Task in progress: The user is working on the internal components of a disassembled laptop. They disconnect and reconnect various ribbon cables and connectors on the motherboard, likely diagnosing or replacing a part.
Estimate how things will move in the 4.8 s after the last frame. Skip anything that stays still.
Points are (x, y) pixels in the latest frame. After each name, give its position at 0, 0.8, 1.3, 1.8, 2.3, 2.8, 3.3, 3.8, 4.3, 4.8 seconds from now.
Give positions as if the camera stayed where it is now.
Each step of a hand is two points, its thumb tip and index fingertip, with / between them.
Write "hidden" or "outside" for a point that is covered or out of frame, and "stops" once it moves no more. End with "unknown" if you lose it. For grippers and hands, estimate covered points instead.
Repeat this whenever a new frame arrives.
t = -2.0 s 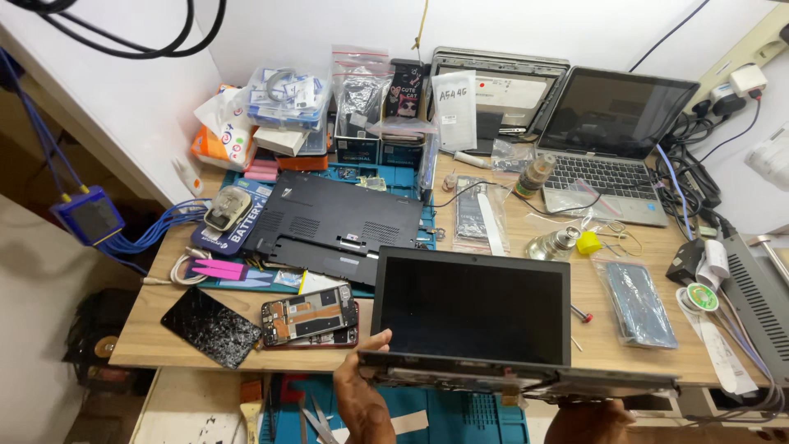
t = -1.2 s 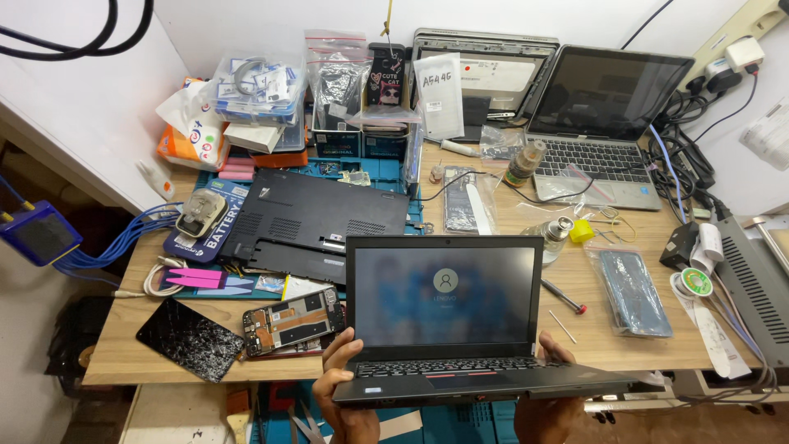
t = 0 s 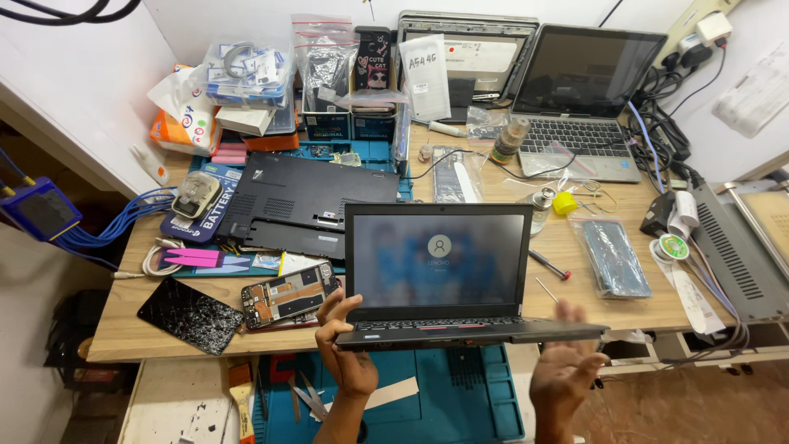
black Lenovo laptop with exposed underside: (441, 284) (443, 293) (440, 299) (438, 312) (437, 325) (440, 329) (441, 331) (444, 340) (444, 341) (446, 347)
left hand: (337, 352)/(354, 342) (340, 360)/(355, 347) (336, 371)/(340, 348) (332, 406)/(331, 375) (344, 406)/(336, 380) (376, 388)/(357, 372) (375, 390)/(361, 380) (375, 408)/(361, 402) (375, 424)/(359, 414) (378, 433)/(361, 427)
right hand: (609, 368)/(579, 316) (492, 371)/(490, 322) (495, 371)/(489, 326) (493, 382)/(488, 333) (493, 378)/(489, 333) (488, 384)/(491, 339) (487, 389)/(492, 342) (490, 410)/(492, 360) (493, 417)/(491, 361) (470, 426)/(478, 388)

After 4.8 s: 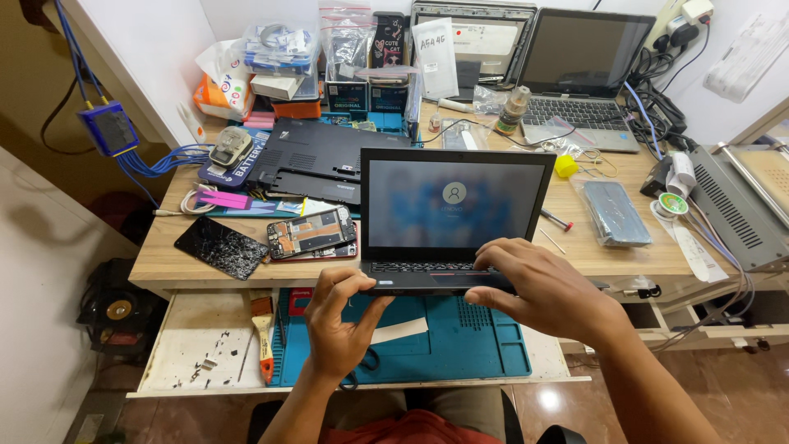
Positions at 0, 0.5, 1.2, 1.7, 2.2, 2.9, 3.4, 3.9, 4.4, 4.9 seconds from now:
left hand: (389, 302)/(375, 291) (390, 301)/(375, 289) (390, 298)/(375, 285) (392, 300)/(376, 286) (392, 300)/(376, 287) (391, 328)/(375, 317) (391, 312)/(375, 298) (393, 221)/(377, 208) (391, 195)/(376, 180) (390, 198)/(375, 181)
right hand: (473, 301)/(481, 280) (470, 296)/(475, 276) (474, 293)/(476, 269) (474, 295)/(475, 272) (475, 296)/(474, 275) (452, 326)/(447, 282) (450, 307)/(449, 268) (439, 205)/(448, 199) (440, 178)/(449, 166) (441, 179)/(450, 166)

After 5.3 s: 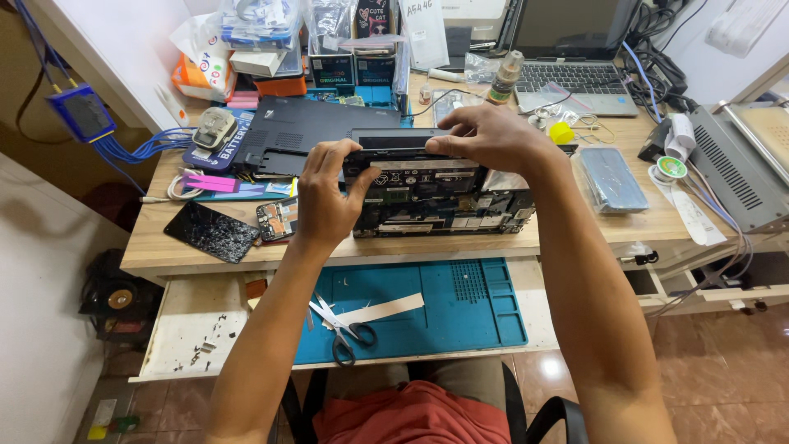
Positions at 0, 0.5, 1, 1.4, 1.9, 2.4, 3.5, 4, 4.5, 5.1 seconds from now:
left hand: (378, 175)/(360, 155) (378, 177)/(360, 158) (379, 177)/(360, 158) (378, 179)/(361, 161) (378, 182)/(361, 165) (381, 220)/(363, 206) (378, 258)/(364, 248) (379, 244)/(362, 232) (379, 227)/(366, 216) (382, 225)/(367, 213)
right hand: (427, 154)/(440, 137) (428, 158)/(441, 137) (429, 158)/(442, 136) (430, 159)/(443, 137) (430, 161)/(442, 140) (434, 202)/(442, 173) (450, 252)/(461, 242) (491, 239)/(487, 203) (549, 235)/(552, 200) (551, 226)/(551, 200)

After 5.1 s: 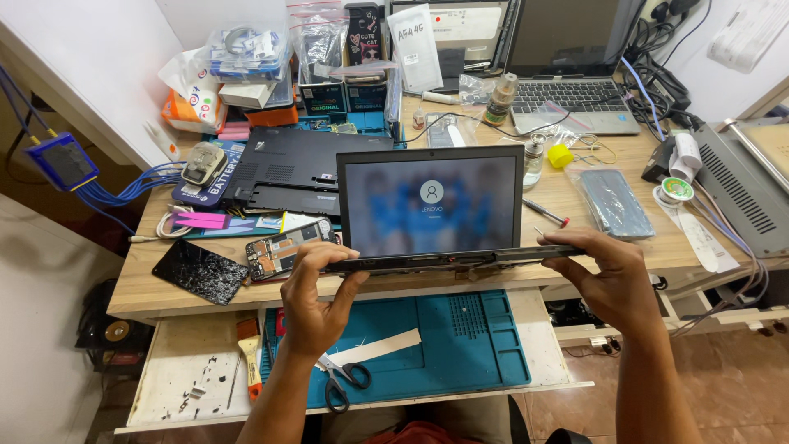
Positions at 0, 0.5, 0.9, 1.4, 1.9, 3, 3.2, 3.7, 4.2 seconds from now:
black Lenovo laptop with exposed underside: (434, 223) (432, 225) (432, 226) (429, 232) (430, 236) (429, 243) stops
left hand: (365, 278)/(348, 267) (363, 281)/(346, 272) (362, 284)/(346, 274) (362, 297)/(345, 287) (365, 313)/(346, 304) (364, 324)/(346, 315) (365, 326)/(346, 315) stops
right hand: (547, 271)/(546, 244) (546, 274)/(544, 246) (547, 276)/(544, 250) (546, 287)/(543, 260) (551, 300)/(545, 272) (551, 308)/(545, 278) (551, 310)/(547, 278) (551, 314)/(546, 285) (553, 314)/(546, 286)

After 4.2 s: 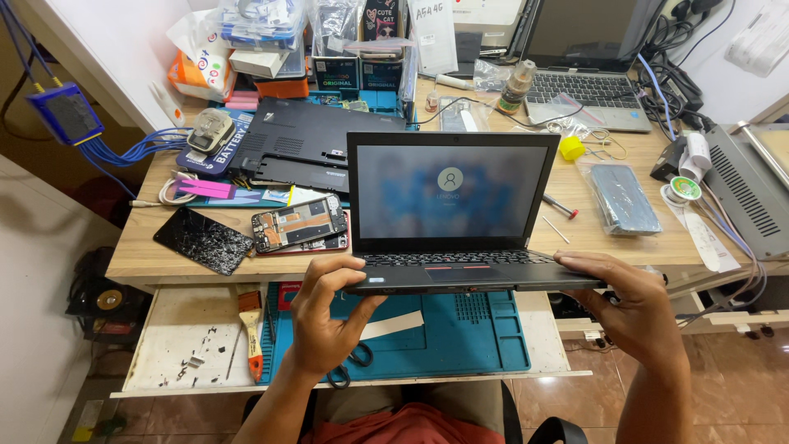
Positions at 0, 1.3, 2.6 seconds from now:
black Lenovo laptop with exposed underside: (450, 223) (452, 205) (455, 205)
left hand: (382, 302)/(362, 286) (384, 209)/(373, 189) (382, 196)/(373, 178)
right hand: (569, 297)/(565, 268) (556, 212)/(562, 179) (551, 199)/(559, 166)

